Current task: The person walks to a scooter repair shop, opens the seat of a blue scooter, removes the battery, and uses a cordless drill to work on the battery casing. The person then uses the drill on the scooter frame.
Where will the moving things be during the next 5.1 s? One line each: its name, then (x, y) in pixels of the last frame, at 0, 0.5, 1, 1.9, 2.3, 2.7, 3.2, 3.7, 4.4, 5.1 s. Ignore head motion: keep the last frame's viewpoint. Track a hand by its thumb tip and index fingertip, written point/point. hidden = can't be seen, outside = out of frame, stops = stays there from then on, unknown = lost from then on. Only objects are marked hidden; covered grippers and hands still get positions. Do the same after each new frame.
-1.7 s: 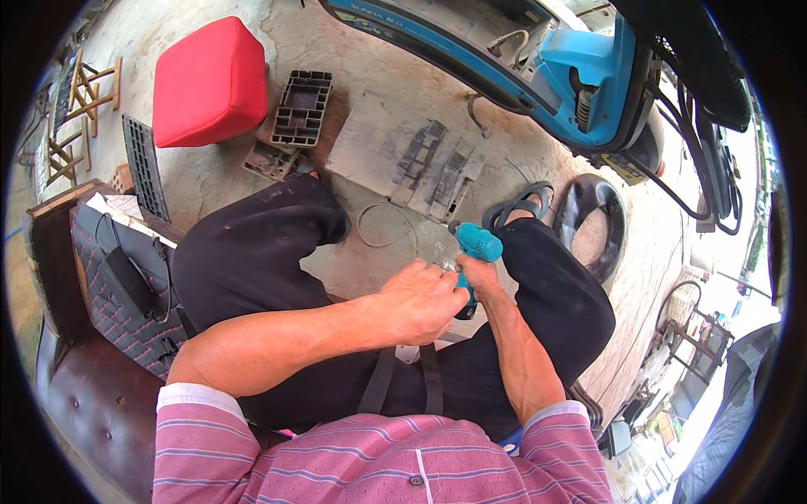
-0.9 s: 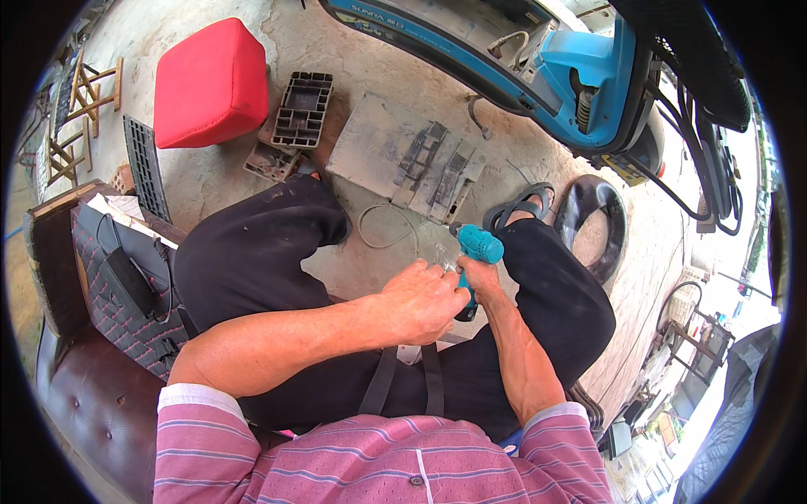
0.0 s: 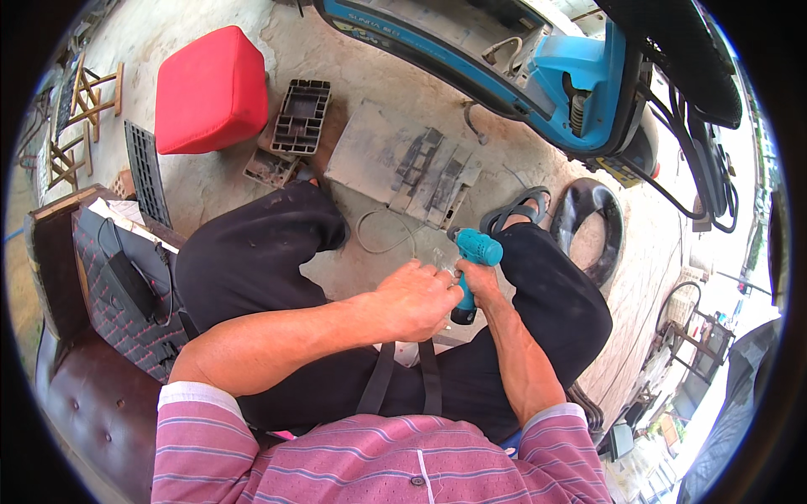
teal cordless drill: (477, 252) (511, 246) (492, 241) (475, 244) (491, 249) (470, 210) (400, 160) (390, 147) stops
dusty grey battery casing panel: (402, 165) (402, 165) (402, 165) (396, 171) (409, 181) (414, 184) stops
left hand: (439, 322)/(446, 296) (430, 307)/(431, 285) (434, 310)/(437, 285) (339, 149)/(328, 155) (359, 178)/(341, 188) (384, 233)/(367, 231) (410, 332)/(409, 315) (396, 302)/(399, 291) (404, 302)/(408, 290) (408, 307)/(409, 296)
right hand: (457, 263)/(458, 263) (486, 258)/(488, 254) (468, 255)/(468, 250) (454, 262)/(448, 250) (468, 269)/(462, 257) (442, 236)/(441, 220) (390, 185)/(393, 187) (382, 173)/(384, 175) (378, 174)/(381, 174) (374, 170)/(377, 172)

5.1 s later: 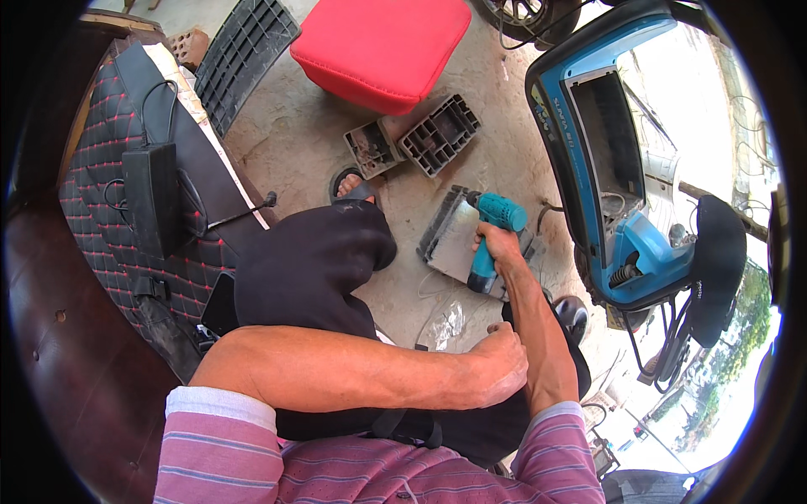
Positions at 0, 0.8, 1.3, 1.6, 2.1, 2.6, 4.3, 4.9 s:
teal cordless drill: (498, 218) (499, 218) (500, 219) (499, 219) (500, 218) (486, 267) (454, 290) (451, 290)
left hand: (499, 376)/(497, 366) (498, 375)/(498, 365) (494, 376)/(495, 365) (492, 377)/(493, 366) (490, 372)/(490, 365) (469, 374)/(471, 365) (449, 313)/(450, 317) (454, 321)/(453, 321)
right hand: (478, 229)/(477, 231) (476, 228)/(476, 230) (476, 228)/(476, 230) (477, 227)/(477, 230) (477, 227)/(476, 230) (463, 279)/(461, 279) (434, 309)/(439, 309) (430, 303)/(432, 301)

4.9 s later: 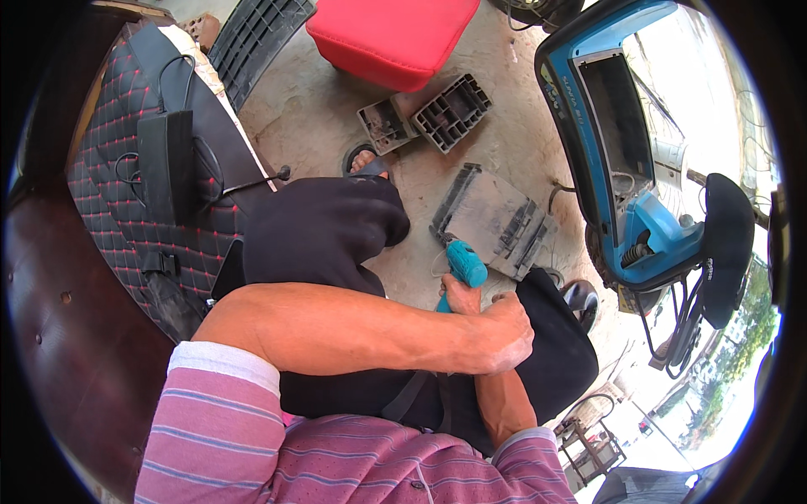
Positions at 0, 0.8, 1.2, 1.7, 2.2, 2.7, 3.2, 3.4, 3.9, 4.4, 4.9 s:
left hand: (470, 295)/(469, 295) (498, 347)/(500, 343) (495, 348)/(499, 341) (494, 348)/(498, 342) (500, 350)/(503, 344) (496, 351)/(499, 344) (495, 352)/(498, 345) (495, 352)/(498, 344) (493, 351)/(496, 344) (493, 350)/(496, 342) (491, 346)/(493, 338)

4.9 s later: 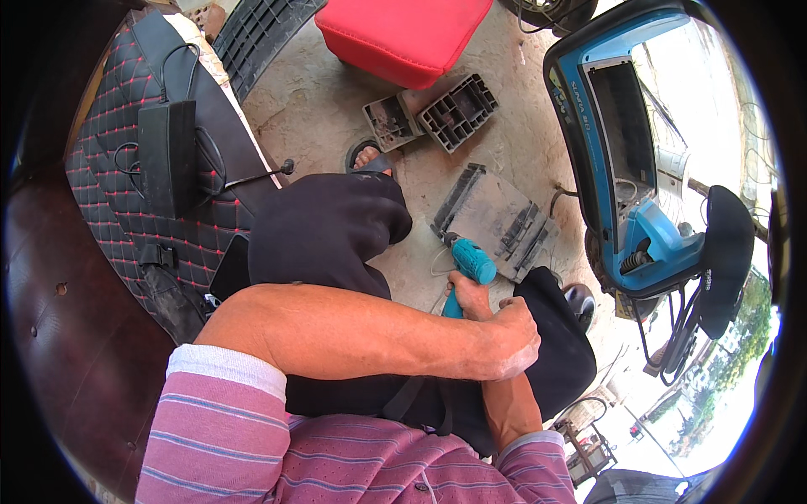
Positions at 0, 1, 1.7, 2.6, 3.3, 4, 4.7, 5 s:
teal cordless drill: (472, 263) (496, 276) (589, 299) (591, 307) (634, 305) stops
left hand: (490, 348)/(492, 340) (483, 344)/(483, 337) (499, 340)/(510, 321) (512, 345)/(524, 328) (514, 349)/(528, 332) (516, 347)/(529, 334) (514, 339)/(521, 328) unknown
right hand: (450, 276)/(451, 275) (476, 291)/(476, 285) (576, 300)/(571, 287) (583, 305)/(580, 295) (623, 312)/(621, 310) (628, 310)/(626, 312) (629, 301)/(626, 303) (624, 305)/(622, 306)

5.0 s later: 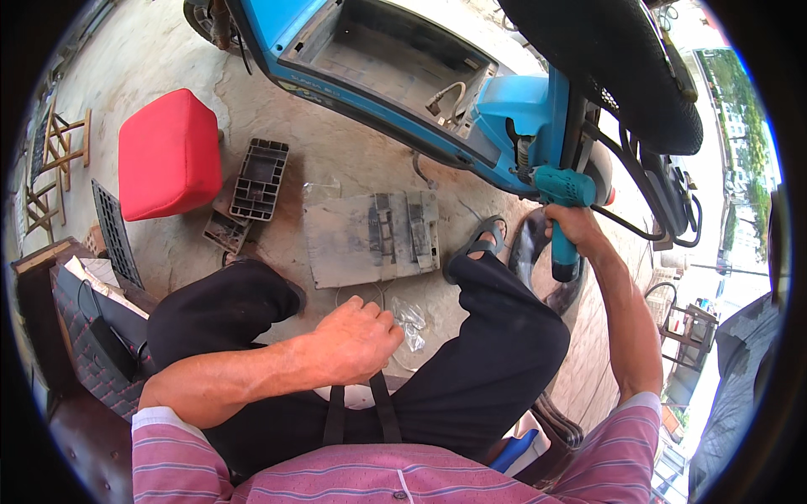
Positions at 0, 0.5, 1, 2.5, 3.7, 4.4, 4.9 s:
teal cordless drill: (564, 194) (564, 181) (564, 184) (561, 182) (559, 176) stops
right hand: (547, 210)/(547, 214) (548, 202)/(549, 206) (546, 201)/(546, 205) (536, 194)/(537, 200) (534, 193)/(534, 197) stops

